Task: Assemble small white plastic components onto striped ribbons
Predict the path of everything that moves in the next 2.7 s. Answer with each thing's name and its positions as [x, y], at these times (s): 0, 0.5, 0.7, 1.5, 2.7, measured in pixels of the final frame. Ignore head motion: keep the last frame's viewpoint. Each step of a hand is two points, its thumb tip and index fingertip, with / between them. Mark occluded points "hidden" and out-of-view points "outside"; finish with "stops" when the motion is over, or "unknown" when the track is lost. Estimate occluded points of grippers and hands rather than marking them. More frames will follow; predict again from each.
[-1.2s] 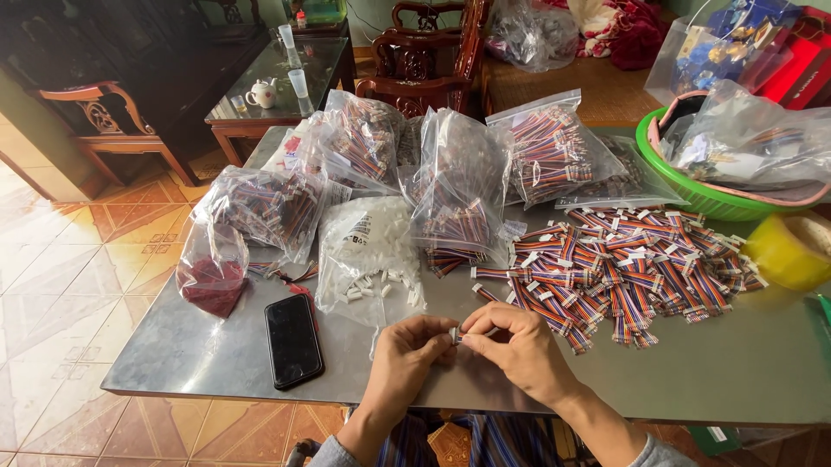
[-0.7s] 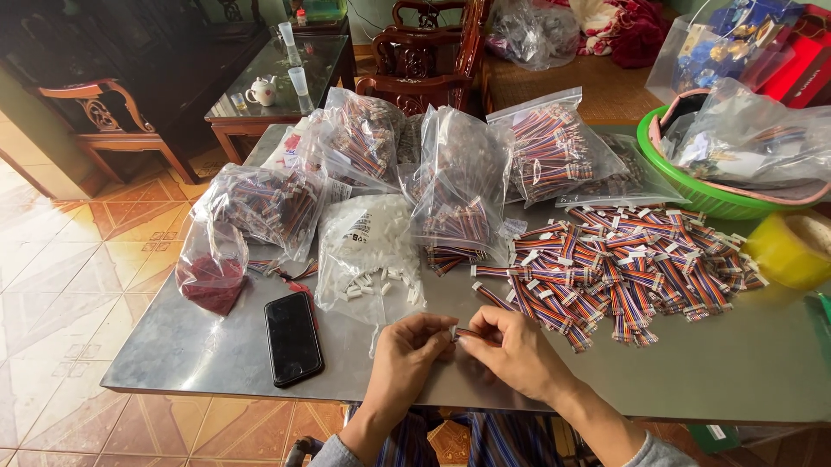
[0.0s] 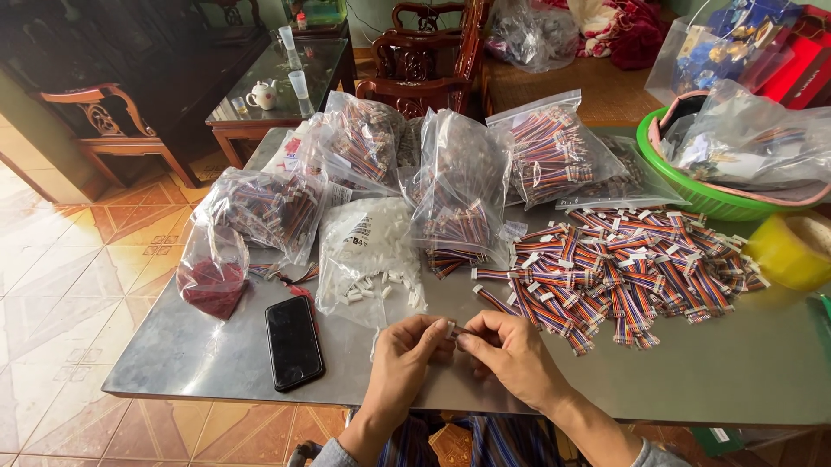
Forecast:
striped ribbon cable with white connector: [461, 332] [459, 343] [456, 337] [460, 343] [511, 273]
left hand: [447, 322]/[456, 331] [451, 330]/[453, 351] [445, 322]/[447, 340] [451, 325]/[448, 349] [458, 330]/[459, 342]
right hand: [459, 335]/[462, 351] [459, 337]/[460, 351] [450, 338]/[456, 353] [453, 339]/[457, 356] [513, 277]/[512, 282]

